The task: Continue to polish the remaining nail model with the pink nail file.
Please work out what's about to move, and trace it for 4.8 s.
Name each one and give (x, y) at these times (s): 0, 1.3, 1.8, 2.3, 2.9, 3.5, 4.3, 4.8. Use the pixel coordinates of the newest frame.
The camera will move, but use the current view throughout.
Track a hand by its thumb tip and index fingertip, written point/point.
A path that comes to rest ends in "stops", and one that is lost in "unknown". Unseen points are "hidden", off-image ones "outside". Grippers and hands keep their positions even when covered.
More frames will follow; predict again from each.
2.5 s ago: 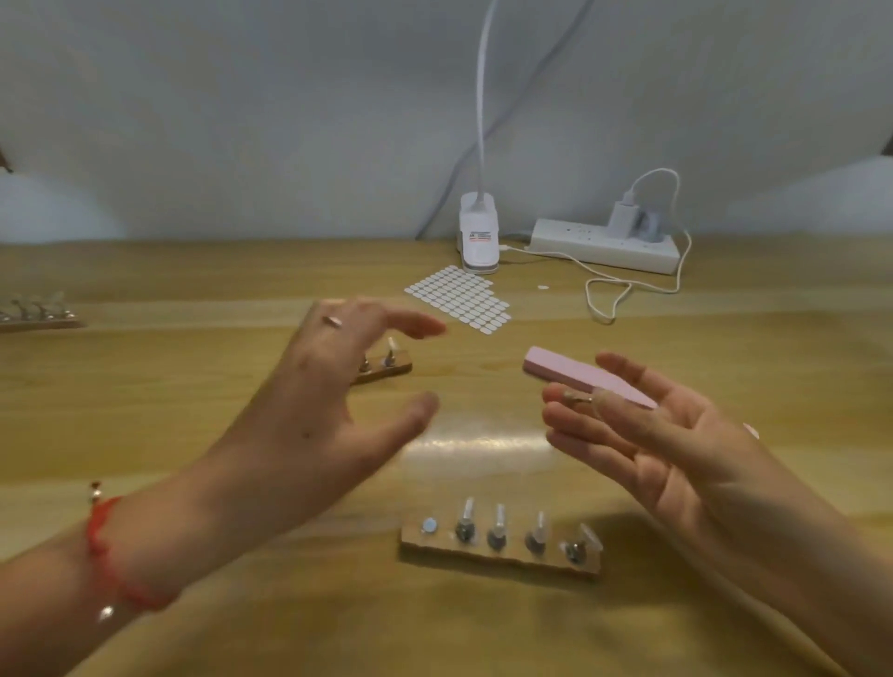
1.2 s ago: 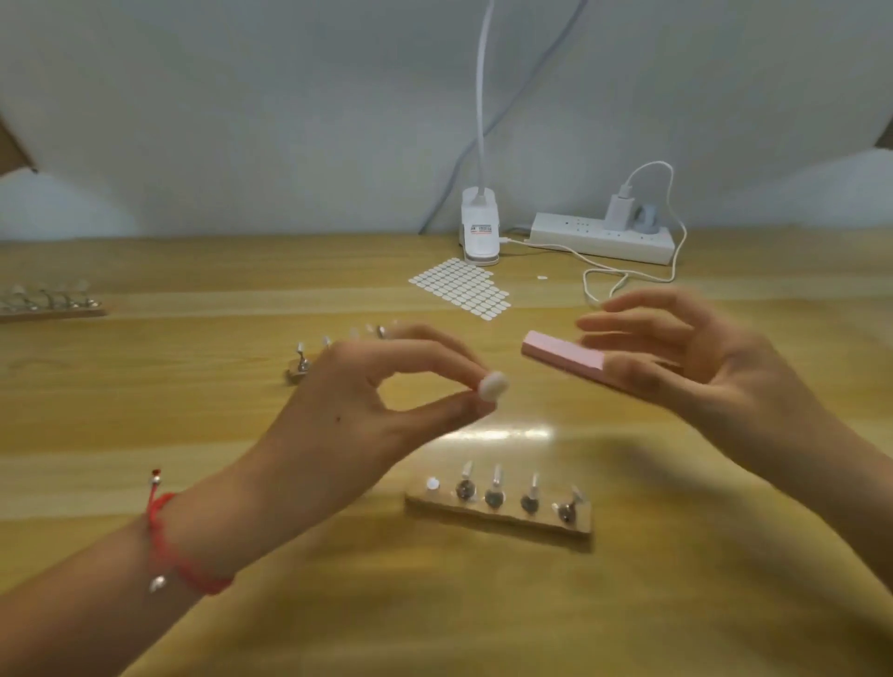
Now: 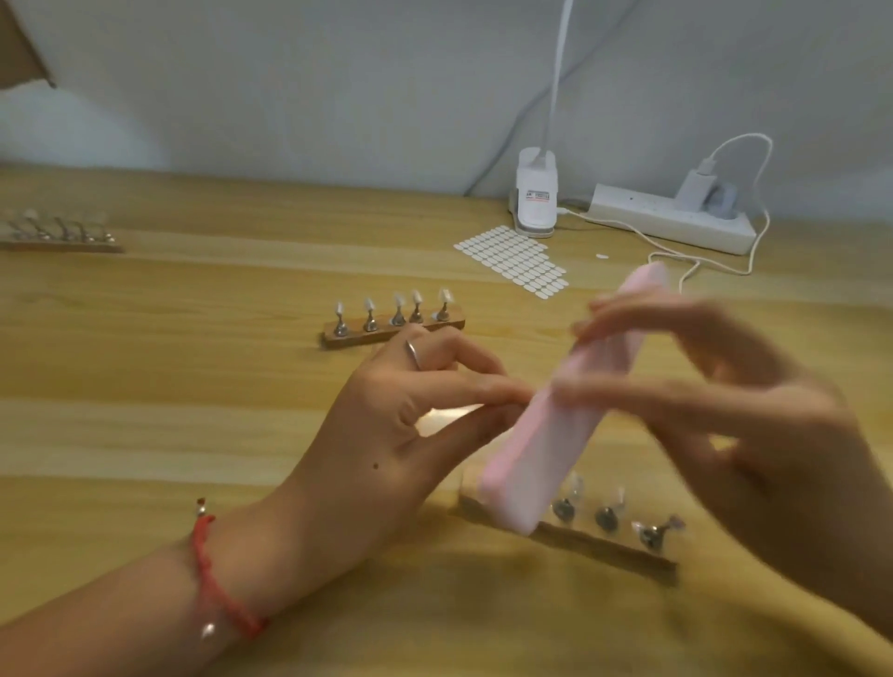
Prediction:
pink nail file: (575, 401) (644, 333) (638, 339) (635, 342) (623, 347) (541, 431) (527, 424) (519, 431)
wide nail tip on metal stand: hidden (493, 460) (491, 471) (493, 497) stops
nail tip on metal stand: (534, 487) (534, 487) (534, 487) (537, 484) (474, 360) (498, 410) hidden hidden
left hand: (519, 404)/(553, 382) (515, 481)/(464, 403) (511, 504)/(492, 432) (561, 516)/(553, 419) (515, 377)/(437, 319) (539, 437)/(473, 371) (521, 451)/(465, 372) (505, 433)/(451, 385)
right hand: (637, 380)/(568, 364) (667, 355)/(642, 306) (663, 360)/(636, 313) (661, 362)/(629, 320) (653, 370)/(631, 321) (609, 417)/(529, 392) (585, 415)/(529, 373) (590, 429)/(519, 385)

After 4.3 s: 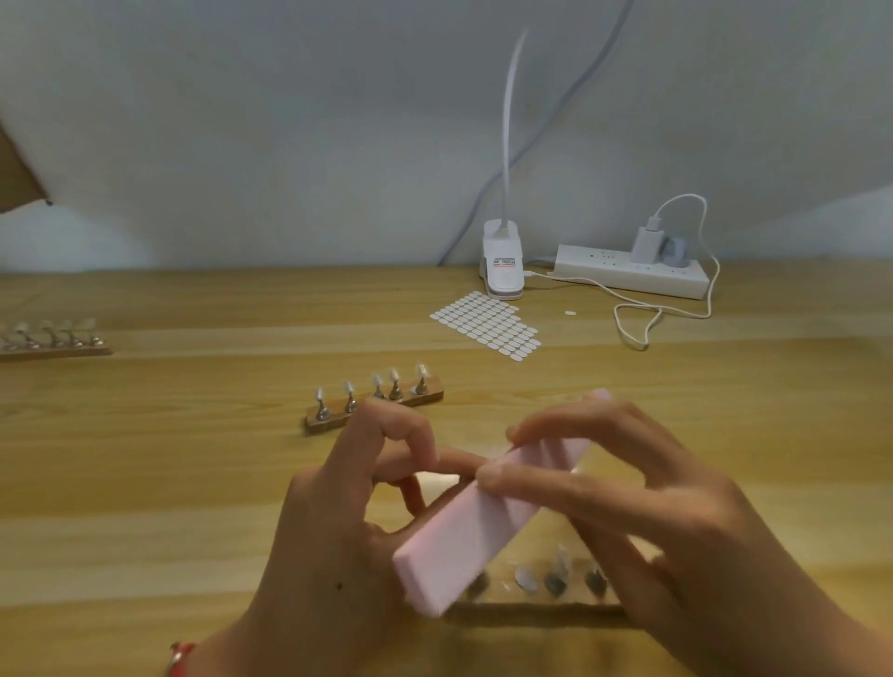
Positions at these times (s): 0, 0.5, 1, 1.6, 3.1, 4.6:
pink nail file: (505, 500) (497, 510) (494, 514) (509, 505) (509, 486) (618, 368)
left hand: (494, 536)/(432, 464) (478, 518)/(420, 476) (489, 510)/(414, 484) (494, 478)/(402, 455) (490, 498)/(415, 472) (495, 483)/(422, 481)
right hand: (560, 485)/(497, 453) (566, 499)/(488, 467) (558, 485)/(490, 457) (570, 485)/(499, 473) (562, 473)/(495, 446) (629, 375)/(571, 362)

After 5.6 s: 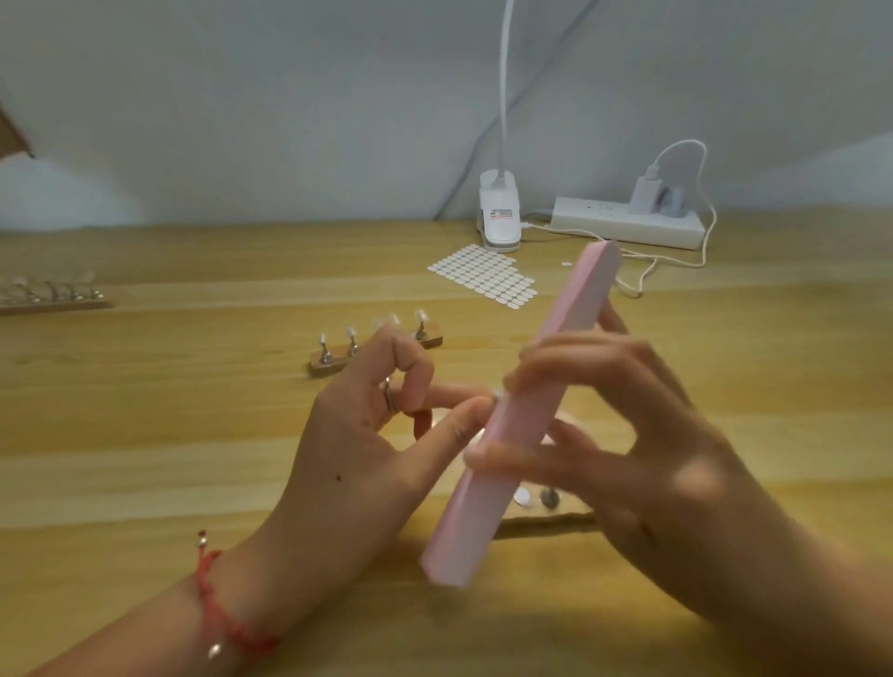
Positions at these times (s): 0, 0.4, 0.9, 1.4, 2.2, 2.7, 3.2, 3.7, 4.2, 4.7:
pink nail file: (527, 408) (537, 378) (526, 402) (521, 407) (469, 499) (488, 492) (482, 492) (483, 494) (483, 491) (496, 475)
left hand: (504, 409)/(415, 398) (487, 404)/(418, 405) (490, 401)/(418, 400) (491, 401)/(418, 404) (483, 399)/(408, 400) (484, 399)/(407, 403) (495, 413)/(417, 412) (492, 416)/(422, 422) (491, 411)/(420, 415) (491, 408)/(418, 418)
right hand: (528, 413)/(476, 406) (555, 379)/(495, 396) (535, 399)/(479, 411) (524, 410)/(484, 407) (464, 561)/(423, 571) (479, 522)/(427, 540) (496, 513)/(458, 539) (567, 381)/(508, 368) (587, 365)/(523, 360) (511, 488)/(446, 514)

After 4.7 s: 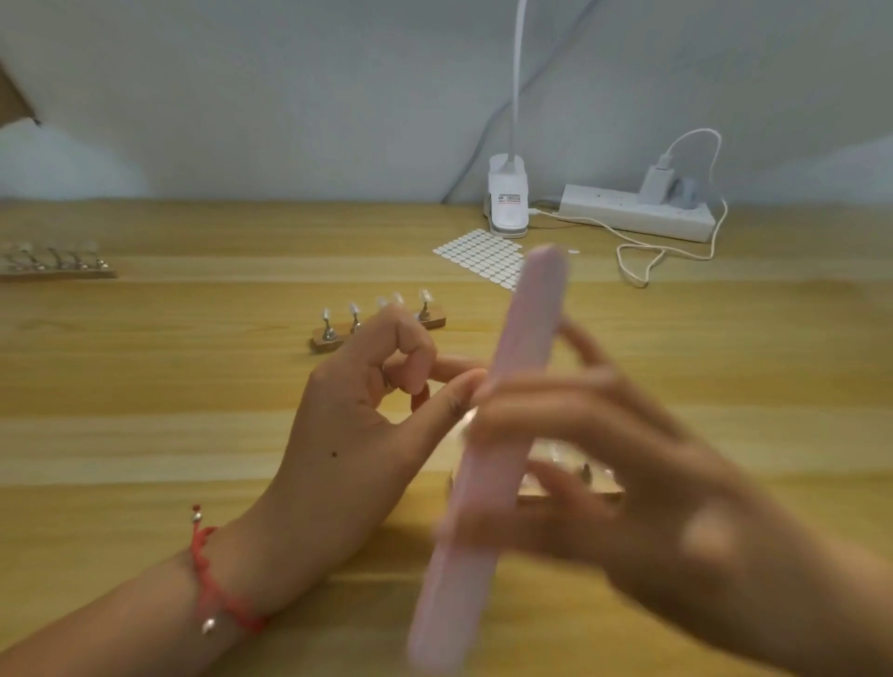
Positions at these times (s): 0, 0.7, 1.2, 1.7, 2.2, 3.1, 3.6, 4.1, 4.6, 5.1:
pink nail file: (495, 447) (671, 247) (658, 252) (667, 251) (606, 295) (539, 361) (520, 397) (570, 337) (550, 349) (491, 419)
nail tip on metal stand: hidden (489, 358) (492, 364) (502, 379) (496, 372) hidden hidden hidden hidden hidden
left hand: (493, 384)/(419, 389) (481, 363)/(404, 374) (489, 370)/(411, 380) (507, 380)/(414, 374) (505, 397)/(408, 359) (498, 400)/(414, 371) (502, 402)/(416, 378) (507, 405)/(410, 373) (506, 399)/(413, 374) (508, 411)/(416, 376)
right hand: (510, 459)/(444, 483) (681, 276)/(653, 224) (676, 273)/(646, 222) (683, 255)/(647, 204) (627, 308)/(574, 280) (530, 380)/(478, 384) (518, 394)/(460, 389) (564, 345)/(508, 342) (548, 361)/(487, 361) (485, 437)/(456, 425)

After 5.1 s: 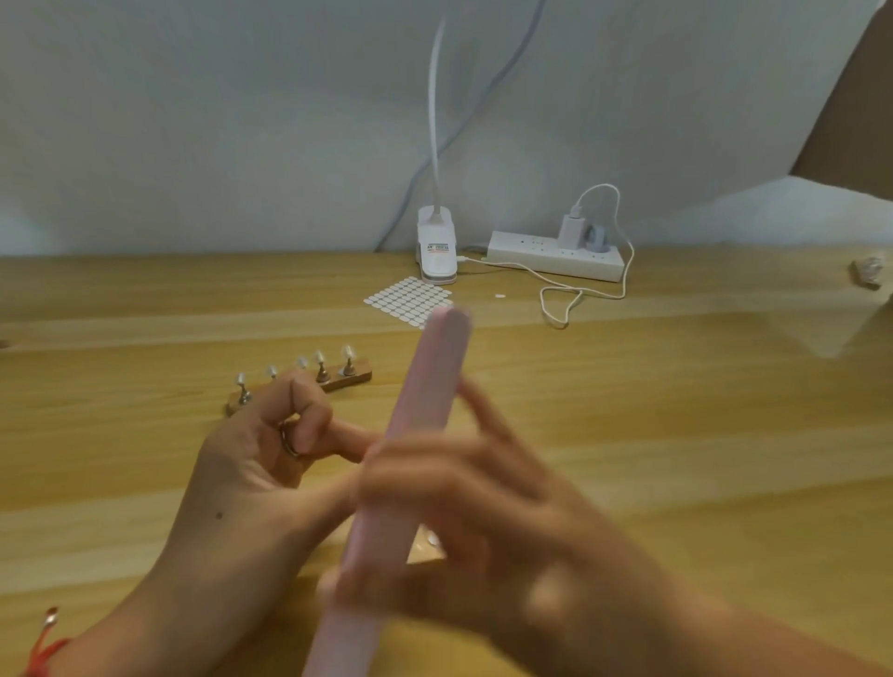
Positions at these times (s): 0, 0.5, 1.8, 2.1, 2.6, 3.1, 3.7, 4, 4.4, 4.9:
pink nail file: (391, 491) (392, 505) (556, 346) (550, 349) (545, 358) (513, 379) (464, 413) (421, 475) (441, 457) (401, 505)
nail tip on metal stand: hidden hidden (417, 499) (427, 526) (418, 541) stops
nail tip on metal stand: (462, 531) (462, 531) (462, 531) (462, 531) (469, 522) (411, 459) (382, 462) hidden hidden hidden
left hand: (401, 485)/(310, 454) (410, 481)/(307, 453) (440, 501)/(367, 461) (448, 537)/(403, 482) (501, 542)/(493, 508) (442, 482)/(401, 381) (427, 475)/(345, 423) (429, 477)/(339, 432) (428, 467)/(328, 435) (432, 490)/(334, 443)
right hand: (382, 513)/(356, 501) (389, 517)/(363, 493) (572, 351)/(542, 307) (569, 356)/(537, 316) (567, 360)/(534, 318) (531, 378)/(509, 337) (492, 421)/(426, 407) (476, 440)/(400, 442) (481, 435)/(414, 434) (460, 456)/(384, 465)

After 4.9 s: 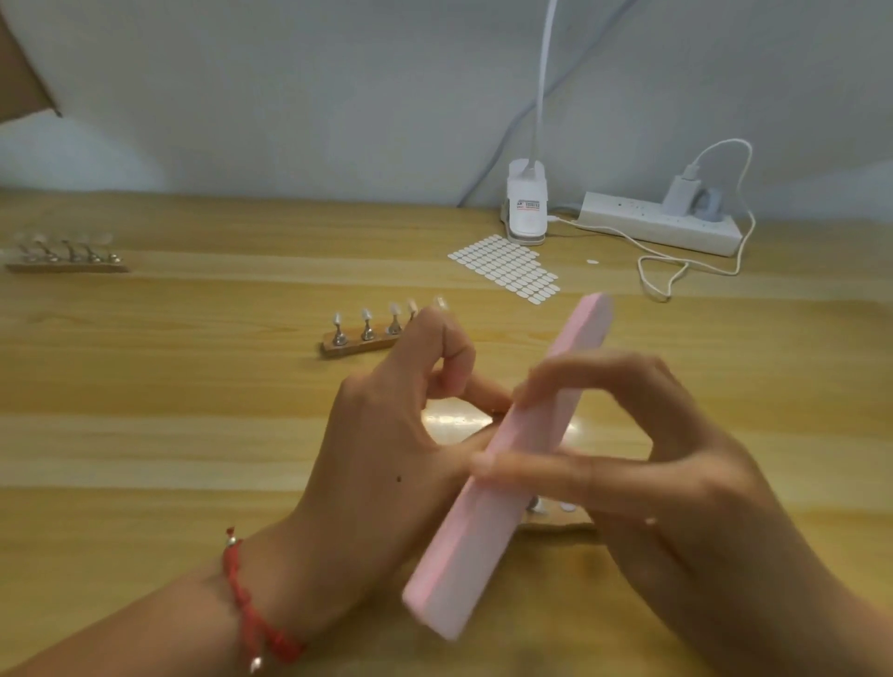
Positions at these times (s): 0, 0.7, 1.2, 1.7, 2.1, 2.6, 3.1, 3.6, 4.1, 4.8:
pink nail file: (511, 461) (637, 341) (608, 340) (600, 343) (545, 409) (582, 360) (615, 339) (624, 329) (569, 405) (650, 325)
nail tip on metal stand: hidden (555, 407) (545, 393) (536, 379) stops
left hand: (547, 450)/(454, 387) (537, 420)/(469, 361) (548, 417)/(452, 360) (530, 404)/(450, 354) (542, 414)/(444, 357) (518, 403)/(433, 361) (519, 416)/(435, 369) (526, 415)/(429, 359) (533, 424)/(433, 362) (541, 400)/(453, 361)
right hand: (571, 420)/(500, 417) (640, 354)/(601, 336) (600, 360)/(549, 354) (598, 377)/(545, 348) (569, 408)/(517, 389) (585, 379)/(559, 329) (633, 356)/(583, 329) (606, 357)/(566, 335) (571, 406)/(517, 412) (666, 335)/(660, 279)

